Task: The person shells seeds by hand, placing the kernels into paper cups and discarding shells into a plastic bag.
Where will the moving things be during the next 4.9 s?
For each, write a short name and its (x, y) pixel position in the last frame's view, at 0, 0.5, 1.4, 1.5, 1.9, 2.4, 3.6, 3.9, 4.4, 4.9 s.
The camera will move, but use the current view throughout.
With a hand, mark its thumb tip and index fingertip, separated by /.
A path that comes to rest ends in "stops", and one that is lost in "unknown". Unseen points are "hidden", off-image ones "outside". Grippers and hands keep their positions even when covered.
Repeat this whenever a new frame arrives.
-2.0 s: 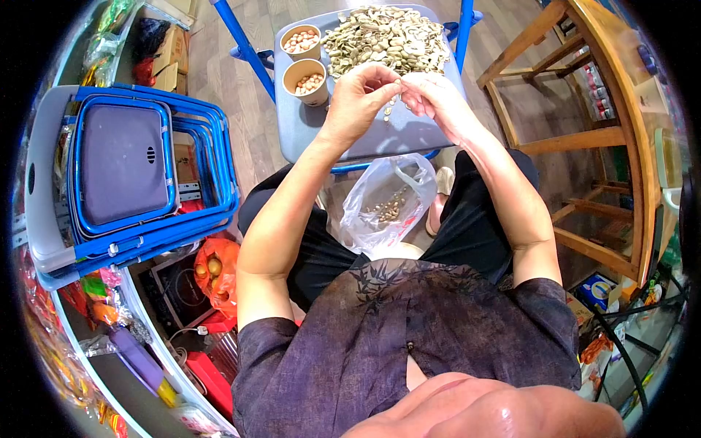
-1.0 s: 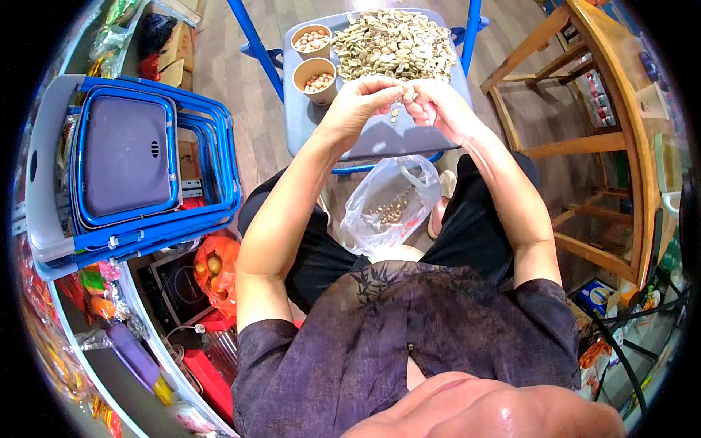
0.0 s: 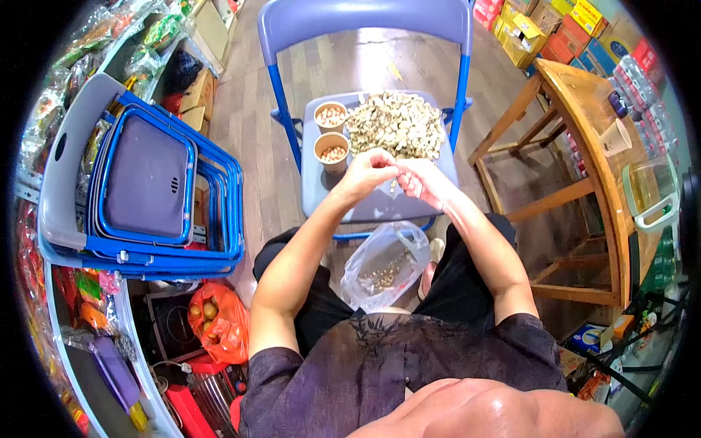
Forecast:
clear plastic bag: (386, 266) (386, 266) (386, 266) (386, 266) (384, 270) (382, 270) (389, 276) (398, 267) (403, 261) (403, 262)
left hand: (398, 170)/(396, 170) (342, 139)/(342, 133) (370, 192)/(369, 186) (390, 189)/(394, 180) (398, 225)/(407, 229) (371, 242)/(376, 243) (378, 285)/(378, 285) (384, 272)/(385, 271) (392, 254)/(392, 257) (390, 254)/(390, 258)
right hand: (400, 161)/(399, 174) (400, 170)/(403, 167) (411, 176)/(411, 170) (409, 171)/(409, 161) (409, 179)/(403, 172) (406, 250)/(422, 238) (416, 272)/(422, 266) (423, 259)/(427, 253) (438, 234)/(443, 230) (443, 237)/(444, 233)

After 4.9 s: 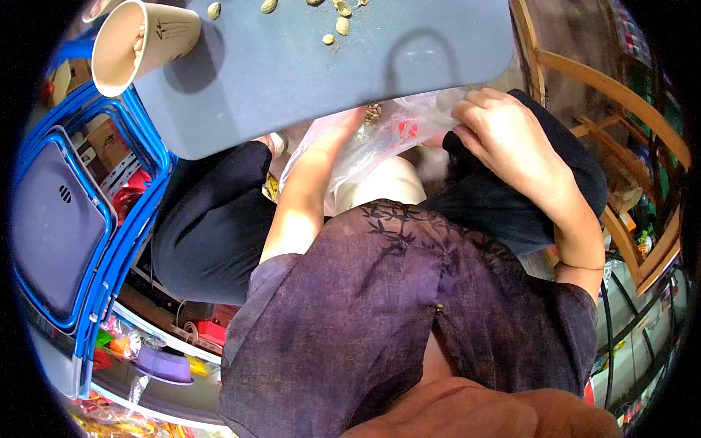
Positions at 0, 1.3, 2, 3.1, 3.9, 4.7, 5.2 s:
clear plastic bag: (383, 131) (374, 128) (381, 131) (351, 131) stops
left hand: (363, 88)/(364, 92) (341, 125)/(338, 124) (373, 83)/(369, 80) (358, 173)/(351, 163) (335, 40)/(302, 36) (450, 229)/(447, 204) unknown
right hand: (465, 130)/(468, 119) (460, 140)/(457, 133) (451, 122)/(447, 113) (366, 105)/(367, 98) outside outside outside

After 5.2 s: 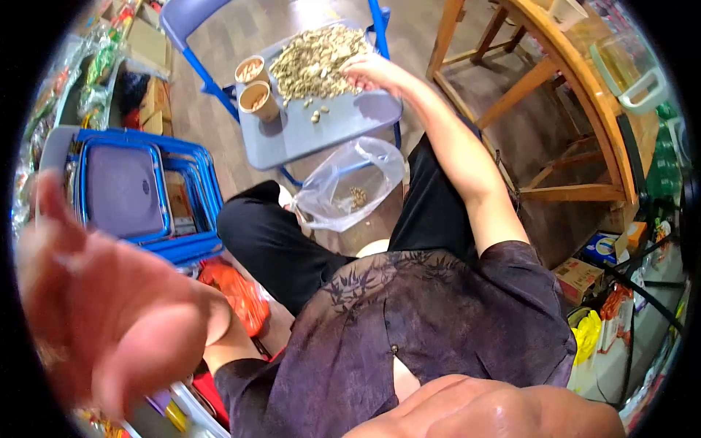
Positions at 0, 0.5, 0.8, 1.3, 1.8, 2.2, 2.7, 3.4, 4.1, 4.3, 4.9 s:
peanut pod: hidden hidden hidden hidden hidden hidden (319, 107) (322, 94) (325, 90) (322, 92) (324, 99)
left hand: (114, 352)/(71, 309) (112, 393)/(71, 389) (109, 371)/(66, 373) unknown
right hand: (346, 72)/(341, 77) (339, 83)/(337, 87) (339, 85)/(333, 87) (338, 88)/(334, 91) (337, 90)/(332, 92) (330, 107)/(330, 111) (322, 109)/(328, 106) (324, 90)/(326, 101) (324, 86)/(329, 100) (323, 88)/(327, 101) (326, 98)/(328, 108)

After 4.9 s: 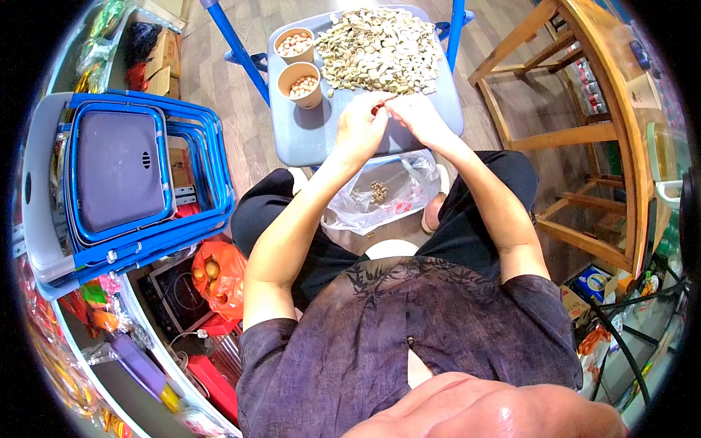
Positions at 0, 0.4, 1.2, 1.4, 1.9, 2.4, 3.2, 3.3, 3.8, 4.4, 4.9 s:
peanut pod: hidden hidden hidden hidden (386, 95) (383, 93) (374, 104) (377, 103) (383, 104) (388, 107) (390, 107)
left hand: (383, 109)/(387, 97) (365, 100)/(368, 93) (380, 105)/(379, 98) (388, 101)/(383, 96) (385, 99)/(382, 92) (381, 100)/(379, 95) (372, 105)/(375, 95) (374, 106)/(374, 98) (381, 106)/(379, 99) (385, 112)/(387, 104) (390, 109)/(389, 101)
right hand: (390, 104)/(387, 114) (400, 92)/(405, 106) (408, 101)/(417, 108) (405, 95)/(410, 105) (393, 91)/(395, 103) (391, 90)/(391, 104) (378, 99)/(377, 116) (381, 99)/(380, 117) (387, 99)/(396, 117) (390, 102)/(400, 120) (400, 100)/(399, 118)

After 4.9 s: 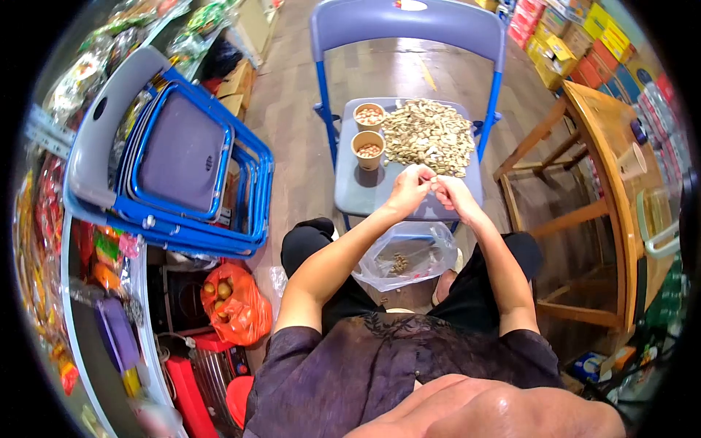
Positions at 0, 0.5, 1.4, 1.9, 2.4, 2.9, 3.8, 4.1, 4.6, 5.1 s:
left hand: (430, 182)/(431, 177) (439, 183)/(439, 178) (431, 188)/(430, 187) (432, 194)/(427, 192) (434, 191)/(430, 191) (426, 178)/(426, 176) (430, 173)/(428, 172) (427, 171)/(429, 173) (418, 177)/(415, 176) (411, 177)/(412, 174)
right hand: (440, 176)/(436, 190) (443, 179)/(445, 193) (434, 183)/(435, 196) (432, 193)/(434, 205) (434, 190)/(442, 202) (438, 179)/(432, 189) (440, 170)/(435, 182) (436, 172)/(430, 182) (419, 177)/(420, 187) (420, 165)/(412, 171)

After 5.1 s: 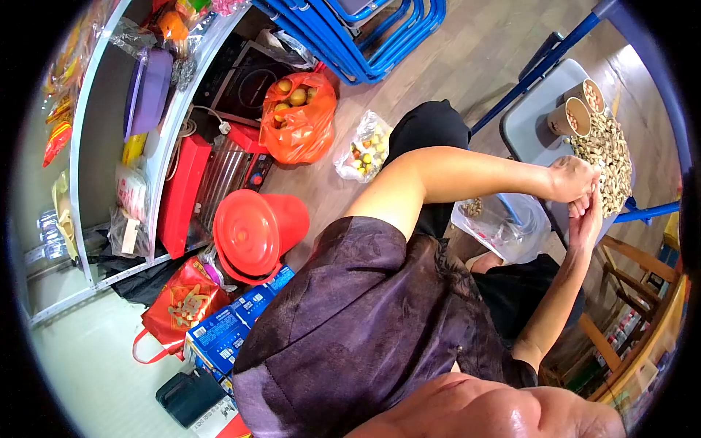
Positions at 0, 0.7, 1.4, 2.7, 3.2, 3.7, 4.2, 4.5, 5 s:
peanut pod: hidden hidden hidden (571, 184) (585, 184) (596, 195) (596, 199) (592, 199) (591, 209)
left hand: (591, 189)/(590, 186) (599, 196)/(597, 193) (596, 205)/(596, 206) (599, 134)/(601, 129) (591, 186)/(597, 186) (593, 190)/(592, 189) (591, 199)/(593, 199) (586, 195)/(588, 195) (589, 207)/(587, 201)
right hand: (597, 186)/(589, 182) (607, 199)/(595, 205) (605, 206)/(592, 212) (569, 193)/(576, 191) (585, 189)/(579, 195) (603, 202)/(592, 204) (603, 202)/(592, 210) (599, 202)/(588, 211) (597, 209)/(586, 211)

